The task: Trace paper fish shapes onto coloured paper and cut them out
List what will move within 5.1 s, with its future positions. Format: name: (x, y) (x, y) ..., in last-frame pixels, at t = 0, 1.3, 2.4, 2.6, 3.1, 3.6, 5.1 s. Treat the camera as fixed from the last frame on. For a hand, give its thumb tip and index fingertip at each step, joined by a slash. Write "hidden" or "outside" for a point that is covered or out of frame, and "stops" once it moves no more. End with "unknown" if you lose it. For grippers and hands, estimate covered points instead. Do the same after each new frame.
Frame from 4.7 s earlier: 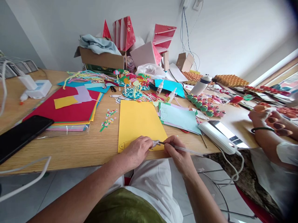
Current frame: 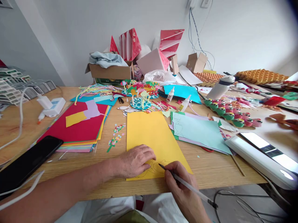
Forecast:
left hand: (150, 167)/(156, 162) (155, 185)/(158, 162) stops
right hand: (166, 170)/(166, 174) (168, 173)/(168, 179) (167, 173)/(167, 177) (169, 175)/(168, 181) (166, 171)/(165, 174) (166, 171)/(165, 175) (165, 170)/(164, 172)

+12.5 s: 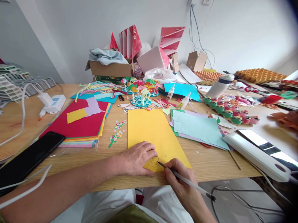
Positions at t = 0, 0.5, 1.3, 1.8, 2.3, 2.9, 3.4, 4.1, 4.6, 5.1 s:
left hand: (153, 178)/(157, 158) (153, 178)/(157, 158) (151, 175)/(156, 158) (142, 154)/(154, 158) (149, 167)/(154, 161) stops

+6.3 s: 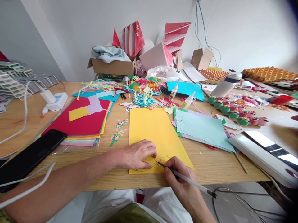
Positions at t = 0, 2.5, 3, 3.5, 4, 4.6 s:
pen with clear barrel and black tip: (186, 179) hidden hidden (211, 168) (192, 146) (177, 129)
left hand: (150, 169)/(155, 161) (140, 130)/(141, 132) (141, 129)/(141, 132) (141, 125)/(140, 130) (137, 115)/(144, 112) (131, 107)/(130, 105)

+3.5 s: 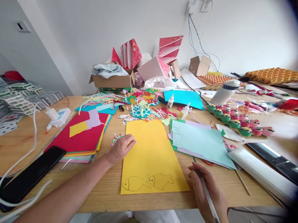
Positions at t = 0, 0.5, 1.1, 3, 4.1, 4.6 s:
pen with clear barrel and black tip: (206, 190) (187, 164) (172, 143) (172, 147) stops
left hand: (135, 141)/(135, 145) (131, 131)/(138, 128) (129, 119)/(128, 117) (122, 115)/(122, 113) (132, 118)/(131, 115) unknown

